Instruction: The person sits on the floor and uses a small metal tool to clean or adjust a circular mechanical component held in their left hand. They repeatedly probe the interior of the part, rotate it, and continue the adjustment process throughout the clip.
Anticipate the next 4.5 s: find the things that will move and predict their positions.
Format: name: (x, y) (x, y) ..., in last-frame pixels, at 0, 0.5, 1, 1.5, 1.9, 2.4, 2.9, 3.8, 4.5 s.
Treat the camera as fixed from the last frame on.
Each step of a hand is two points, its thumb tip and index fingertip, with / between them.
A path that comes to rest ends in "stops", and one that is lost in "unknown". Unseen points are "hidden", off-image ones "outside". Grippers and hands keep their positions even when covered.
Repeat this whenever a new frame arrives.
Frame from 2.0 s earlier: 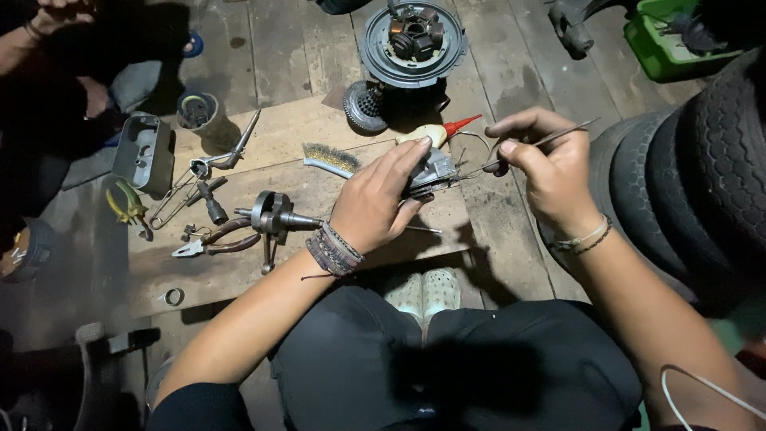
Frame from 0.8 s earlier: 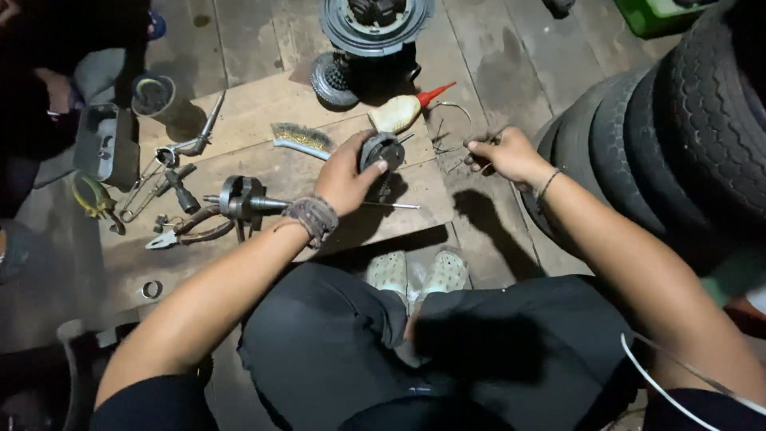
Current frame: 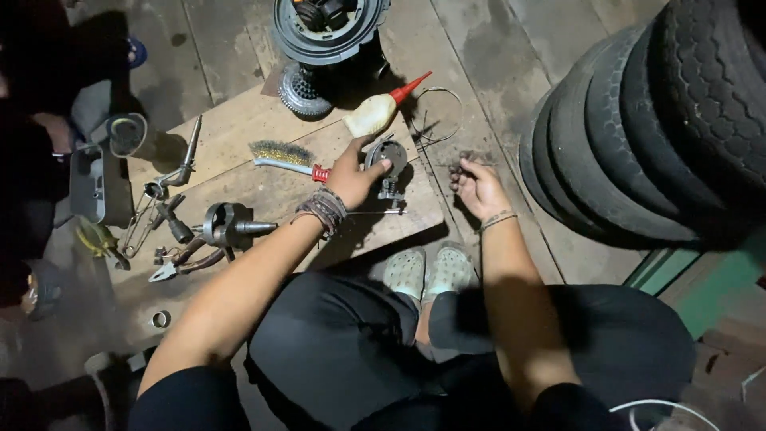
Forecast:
round grey metal mechanical component: (387, 164) (387, 175) (387, 177) stops
thin metal pick tool: (460, 169) (447, 174) (465, 182) (450, 177) (464, 184) (460, 187) (461, 167) (451, 170) (470, 167)
left hand: (387, 159)/(371, 136) (386, 171)/(373, 149) (387, 175)/(373, 152) stops
right hand: (461, 159)/(463, 163) (448, 167)/(449, 163) (462, 172)/(465, 172) (448, 172)/(448, 168) (461, 177)/(462, 177) (456, 181)/(457, 177) (459, 153)/(461, 163) (450, 159)/(446, 160) (480, 152)/(463, 154)

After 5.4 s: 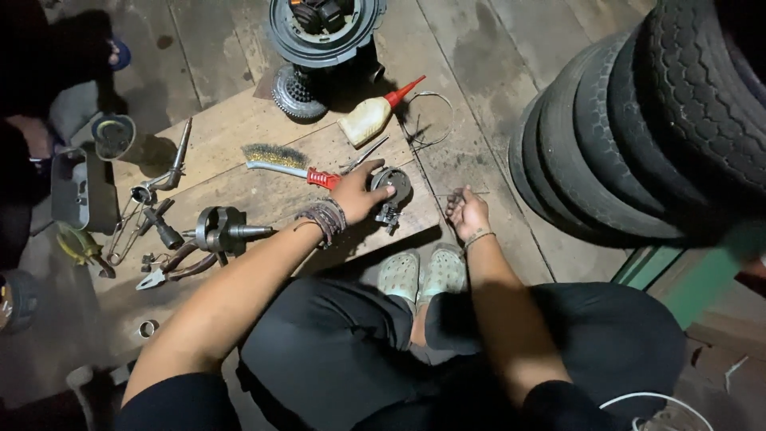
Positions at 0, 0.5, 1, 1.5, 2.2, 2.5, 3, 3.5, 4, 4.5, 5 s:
round grey metal mechanical component: (390, 190) (390, 189) (387, 178) (381, 167) (390, 180) (389, 180) (381, 171) (380, 173) (379, 165) (379, 163) (385, 173)
thin metal pick tool: (463, 194) (456, 193) (459, 155) (433, 137) (429, 134) (423, 146) (425, 146) (407, 165) (422, 159) (434, 153) (422, 157)
left hand: (391, 190)/(380, 163) (390, 189)/(380, 161) (389, 180)/(379, 152) (376, 164)/(369, 149) (384, 176)/(379, 163) (385, 175)/(377, 162) (371, 165)/(368, 153) (381, 171)/(371, 147) (376, 166)/(366, 143) (379, 163)/(368, 143) (383, 175)/(376, 151)
right hand: (468, 185)/(458, 192) (458, 179)/(453, 191) (466, 139)/(458, 147) (428, 134)/(414, 135) (432, 135)/(420, 128) (412, 145)/(410, 145) (416, 144)/(407, 136) (392, 161)/(386, 155) (407, 152)/(401, 144) (421, 145)/(416, 137) (411, 151)/(401, 147)

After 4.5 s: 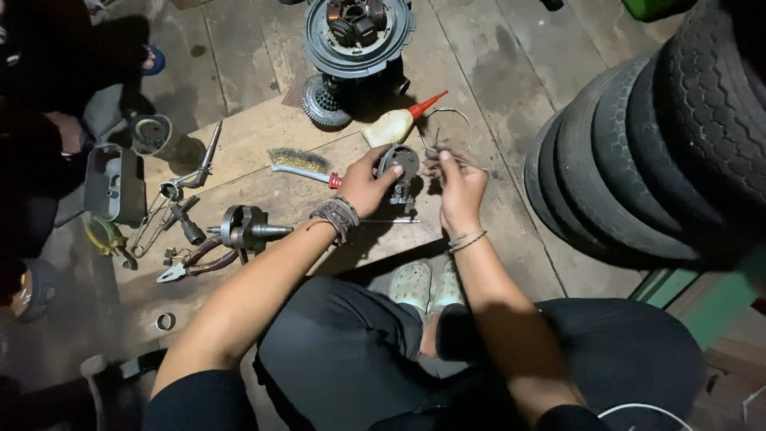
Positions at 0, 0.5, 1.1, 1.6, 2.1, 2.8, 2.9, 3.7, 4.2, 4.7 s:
round grey metal mechanical component: (400, 168) (404, 178) (401, 169) (400, 167) (403, 179) (407, 181) (408, 182) (409, 191) stops
thin metal pick tool: (455, 159) (443, 163) (438, 167) (454, 161) (433, 165) (460, 154) (448, 161) (440, 160) (438, 160) (431, 164)
left hand: (400, 168)/(390, 148) (403, 180)/(397, 157) (401, 173)/(394, 145) (400, 170)/(392, 140) (409, 185)/(405, 154) (403, 181)/(397, 156) (406, 179)/(400, 157) (406, 186)/(402, 169) (411, 188)/(405, 165) (410, 189)/(403, 163)
right hand: (442, 152)/(438, 144) (432, 158)/(422, 153) (428, 162)/(417, 159) (439, 156)/(430, 150) (425, 165)/(414, 161) (444, 153)/(437, 146) (434, 160)/(426, 153) (435, 154)/(425, 150) (431, 154)/(422, 148) (428, 160)/(420, 154)

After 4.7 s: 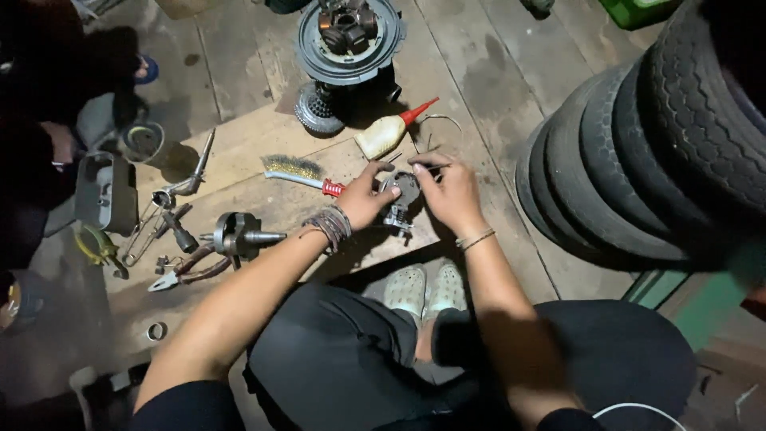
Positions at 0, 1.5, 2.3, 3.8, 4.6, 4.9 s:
round grey metal mechanical component: (401, 193) (393, 169) (378, 167) (388, 172) stops
thin metal pick tool: (421, 168) (429, 167) (455, 157) (432, 171) stops
left hand: (401, 192)/(393, 167) (390, 171)/(375, 136) (375, 168)/(357, 145) (392, 173)/(377, 147) (379, 164)/(366, 152) (383, 168)/(367, 151)
right hand: (418, 164)/(410, 158) (415, 160)/(406, 153) (446, 146)/(437, 136) (426, 161)/(413, 154) stops

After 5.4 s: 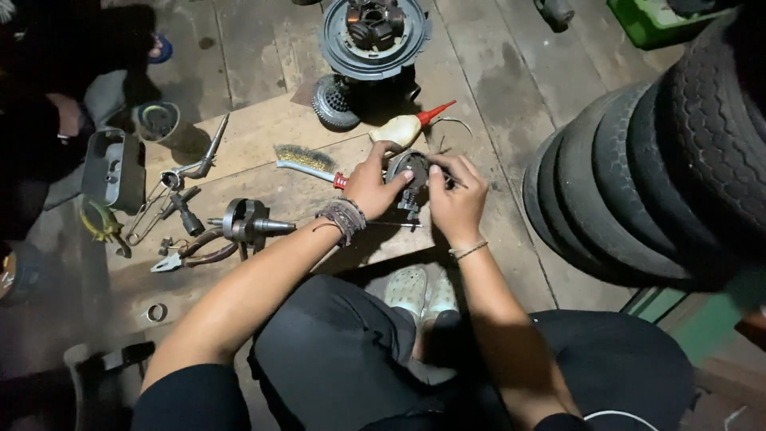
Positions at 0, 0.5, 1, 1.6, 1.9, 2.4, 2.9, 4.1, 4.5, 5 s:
round grey metal mechanical component: (408, 174) (410, 178) (411, 162) (403, 161) (401, 161) (430, 161) (414, 177) (343, 126) (329, 153) (346, 150)
thin metal pick tool: (444, 175) (446, 172) (469, 164) (438, 164) (463, 152) (512, 162) (486, 174) (439, 95) (405, 117) (428, 128)
left hand: (409, 173)/(398, 150) (411, 182)/(404, 157) (406, 162)/(397, 136) (406, 170)/(397, 142) (397, 157)/(387, 139) (427, 161)/(418, 126) (415, 175)/(411, 141) (321, 111)/(328, 108) (333, 152)/(314, 130) (352, 155)/(335, 125)
right hand: (435, 165)/(427, 161) (442, 159)/(436, 153) (457, 151)/(456, 143) (450, 158)/(448, 153) (482, 142)/(477, 143) (499, 153)/(495, 144) (483, 170)/(480, 160) (428, 75)/(419, 63) (405, 112)/(399, 108) (412, 117)/(403, 111)

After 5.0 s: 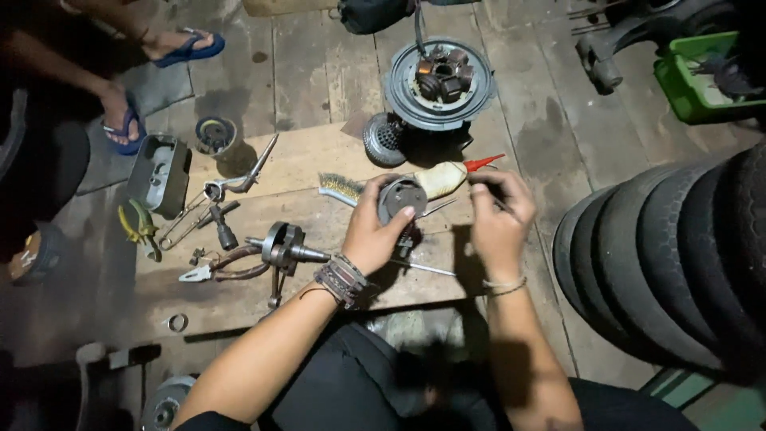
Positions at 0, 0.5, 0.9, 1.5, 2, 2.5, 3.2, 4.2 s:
round grey metal mechanical component: (403, 204) (405, 201) (411, 204) (427, 211) (449, 177) (452, 213) (427, 209) (417, 215)
thin metal pick tool: (492, 198) (483, 200) (474, 205) (482, 212) (579, 251) (512, 232) (493, 224) (526, 205)
left hand: (410, 210)/(396, 177) (414, 208)/(399, 178) (421, 211)/(408, 177) (437, 217)/(423, 182) (458, 186)/(437, 150) (462, 222)/(453, 183) (434, 213)/(418, 185) (425, 221)/(412, 195)
right hand: (476, 183)/(470, 178) (461, 191)/(460, 180) (455, 194)/(452, 184) (467, 200)/(458, 191) (567, 221)/(563, 213) (496, 215)/(499, 202) (482, 207)/(484, 184) (518, 200)/(513, 187)

